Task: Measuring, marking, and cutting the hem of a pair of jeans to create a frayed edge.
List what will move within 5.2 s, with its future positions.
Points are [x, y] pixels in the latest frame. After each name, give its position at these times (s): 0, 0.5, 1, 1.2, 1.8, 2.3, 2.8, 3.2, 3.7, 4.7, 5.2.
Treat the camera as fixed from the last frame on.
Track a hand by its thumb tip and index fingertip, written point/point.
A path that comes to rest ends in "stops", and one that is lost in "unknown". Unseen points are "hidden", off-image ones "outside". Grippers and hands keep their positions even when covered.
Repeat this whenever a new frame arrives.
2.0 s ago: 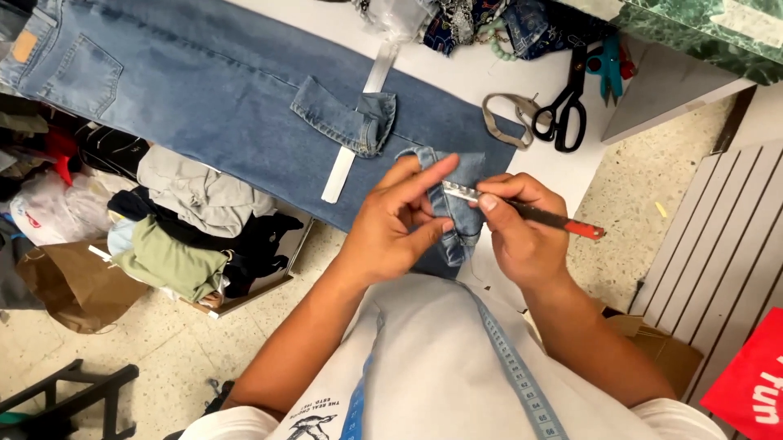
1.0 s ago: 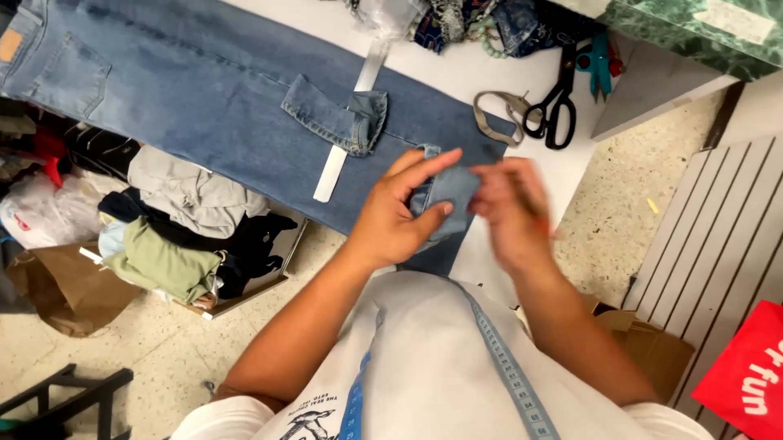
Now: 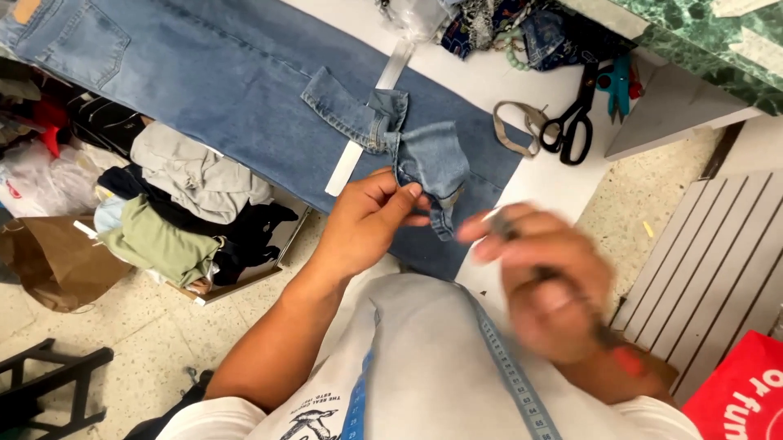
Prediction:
metal blade with red end: [565, 291] [497, 278] [536, 287] [539, 285] [542, 278] [525, 291] [563, 222] [498, 243] [608, 211] [480, 283] [493, 288]
cut-off denim hem strip: [433, 169] [424, 173] [447, 183] [448, 184] [451, 185] [440, 182] [434, 179] [414, 234] [494, 187] [397, 200] [438, 203]
left hand: [417, 187]/[425, 206] [429, 194]/[429, 223] [444, 222]/[435, 246] [448, 221]/[445, 243] [438, 228]/[465, 227] [435, 227]/[419, 247] [428, 187]/[408, 175] [418, 246]/[433, 227] [378, 254]/[372, 252] [366, 196]/[350, 189] [434, 235]/[443, 199]
right hand: [546, 292]/[500, 261] [464, 250]/[451, 227] [487, 256]/[508, 249] [488, 254]/[511, 245] [500, 251]/[518, 240] [477, 249]/[485, 252] [516, 201]/[529, 181] [430, 253]/[449, 231] [627, 152]/[624, 198] [488, 274]/[464, 241] [497, 279]/[503, 230]

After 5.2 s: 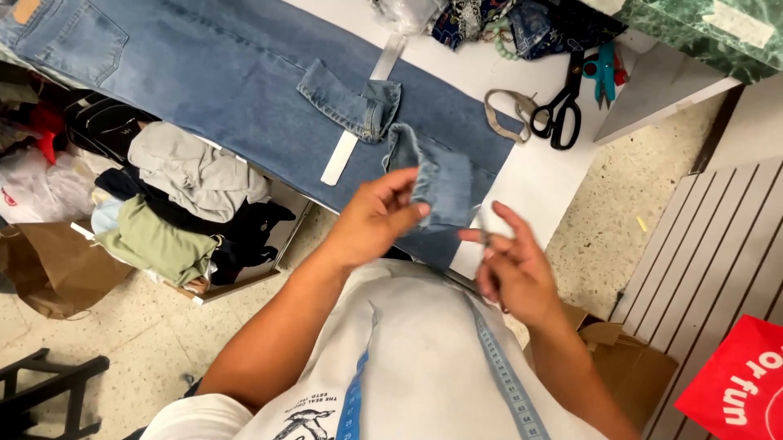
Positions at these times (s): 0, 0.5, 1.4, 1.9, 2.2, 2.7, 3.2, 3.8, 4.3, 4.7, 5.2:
metal blade with red end: [492, 262] [536, 240] [520, 370] [523, 361] [376, 362] [374, 300] [424, 348] [418, 364] [426, 318] [363, 324] [353, 357]
cut-off denim hem strip: [434, 177] [492, 208] [451, 327] [370, 389] [323, 387] [332, 372] [313, 361] [310, 374] [311, 383] [316, 361] [299, 365]
left hand: [432, 209]/[440, 173] [498, 254]/[518, 240] [440, 344]/[423, 357] [353, 386]/[321, 396] [298, 388]/[285, 379] [308, 367]/[294, 375] [294, 360]/[273, 380] [289, 376]/[264, 392] [288, 390]/[277, 408] [302, 346]/[293, 366] [280, 360]/[280, 379]
right hand: [496, 252]/[499, 204] [497, 245]/[528, 224] [517, 393]/[534, 372] [508, 364]/[530, 345] [349, 380]/[346, 368] [366, 312]/[357, 300] [409, 337]/[419, 332] [398, 362]/[406, 361] [422, 339]/[424, 326] [354, 343]/[366, 321] [345, 368]/[348, 372]

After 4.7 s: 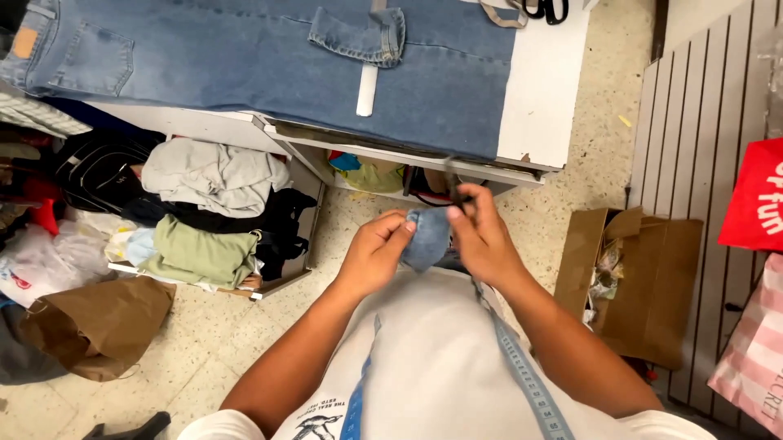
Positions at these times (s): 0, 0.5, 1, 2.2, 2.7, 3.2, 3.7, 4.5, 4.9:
metal blade with red end: [456, 193] [457, 225] [476, 193] [469, 202] [461, 222] [459, 174] [443, 215] [467, 189] [478, 177]
cut-off denim hem strip: [427, 237] [423, 226] [432, 232] [440, 213] [441, 218] [447, 238] [405, 220] [412, 220] [415, 225]
left hand: [412, 223]/[409, 245] [404, 229]/[411, 242] [421, 252]/[436, 253] [428, 226]/[428, 240] [424, 229]/[431, 241] [425, 275]/[434, 282] [406, 225]/[406, 242] [404, 235]/[420, 230] [397, 240]/[408, 245]
right hand: [455, 211]/[456, 193] [453, 236]/[455, 241] [483, 191]/[476, 192] [472, 195]/[471, 216] [460, 227]/[465, 238] [483, 181]/[446, 185] [445, 224]/[447, 234] [440, 242]/[431, 228] [477, 200]/[473, 188]

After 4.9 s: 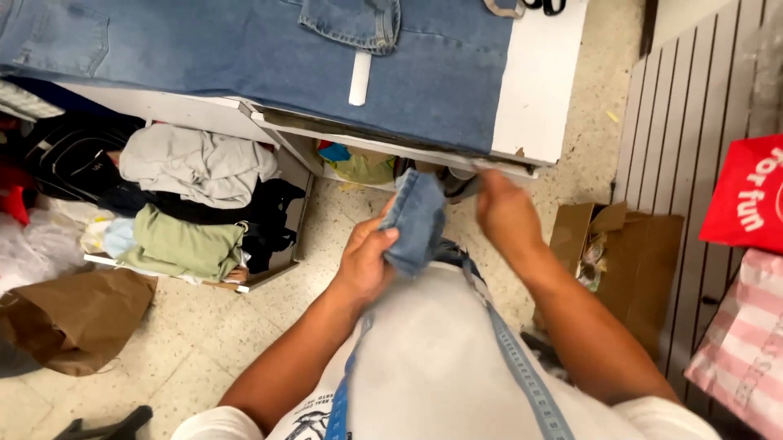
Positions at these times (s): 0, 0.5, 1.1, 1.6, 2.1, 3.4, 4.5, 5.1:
metal blade with red end: [480, 171] [414, 185] [468, 185] [446, 237] [508, 192] [440, 165] [455, 178] [451, 167]
cut-off denim hem strip: [416, 220] [411, 217] [411, 248] [411, 233] [422, 214] [406, 218] [427, 219] [415, 210]
left hand: [397, 235]/[408, 240] [404, 221]/[402, 229] [380, 247]/[390, 221] [410, 241]/[412, 253] [410, 233]/[416, 258] [412, 224]/[407, 222] [398, 222]/[425, 216] [405, 222]/[400, 240]
right hand: [478, 195]/[474, 183] [420, 207]/[425, 173] [451, 207]/[440, 208] [445, 246]/[431, 228] [492, 185]/[489, 162] [456, 186]/[450, 172] [468, 200]/[464, 190] [464, 192]/[455, 168]

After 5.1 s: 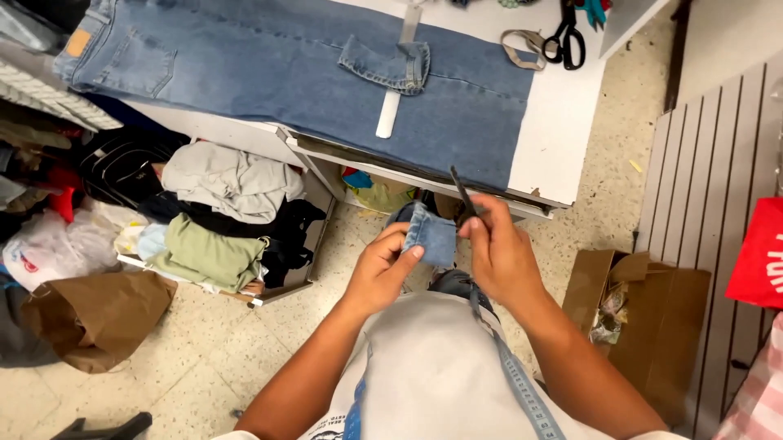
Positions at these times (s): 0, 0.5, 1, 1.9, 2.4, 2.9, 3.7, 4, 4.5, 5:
metal blade with red end: [466, 199] [472, 216] [444, 224] [512, 180] [574, 134] [600, 36] [585, 82] [614, 119] [576, 102] [617, 120]
cut-off denim hem strip: [429, 236] [428, 245] [434, 244] [293, 5] [313, 40] stops
cut-off denim hem strip: [385, 65] [385, 65] [385, 65] [385, 65] [415, 57] [545, 72] [545, 20] [557, 41] [549, 92] [524, 123]
left hand: [419, 247]/[413, 264] [417, 260]/[421, 269] [420, 262]/[431, 258] outside [399, 57]/[401, 53] [491, 24]/[498, 49] outside outside [543, 86]/[537, 70] [511, 101]/[504, 107]
right hand: [476, 223]/[469, 201] [476, 216]/[471, 212] [457, 241]/[451, 228] [520, 193]/[512, 178] [566, 162]/[563, 134] [576, 62]/[592, 38] [583, 104]/[592, 81] [640, 126]/[638, 109] [553, 129]/[572, 108] [621, 132]/[601, 112]

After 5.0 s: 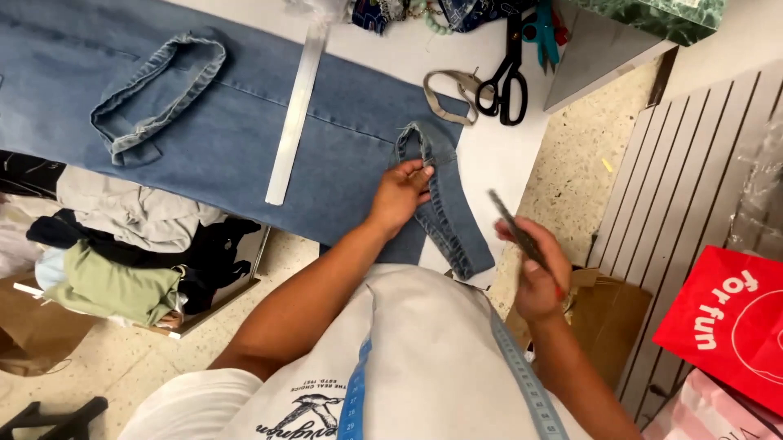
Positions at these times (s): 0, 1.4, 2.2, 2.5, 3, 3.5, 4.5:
metal blade with red end: [526, 242] [480, 195] [482, 203] [493, 216] [507, 222] [571, 246] [510, 295]
cut-off denim hem strip: [443, 196] [436, 184] [435, 187] [437, 191] [442, 194] [465, 192] [439, 207]
left hand: [430, 166]/[427, 165] [425, 158]/[427, 165] [420, 153]/[423, 159] [423, 154]/[427, 159] [440, 159]/[444, 162] [501, 198]/[495, 211] [390, 144]/[394, 159]
right hand: [525, 263]/[514, 222] [449, 173]/[457, 180] [444, 186]/[451, 191] [452, 202]/[462, 208] [464, 219]/[475, 223] [546, 218]/[517, 225] [485, 287]/[500, 279]

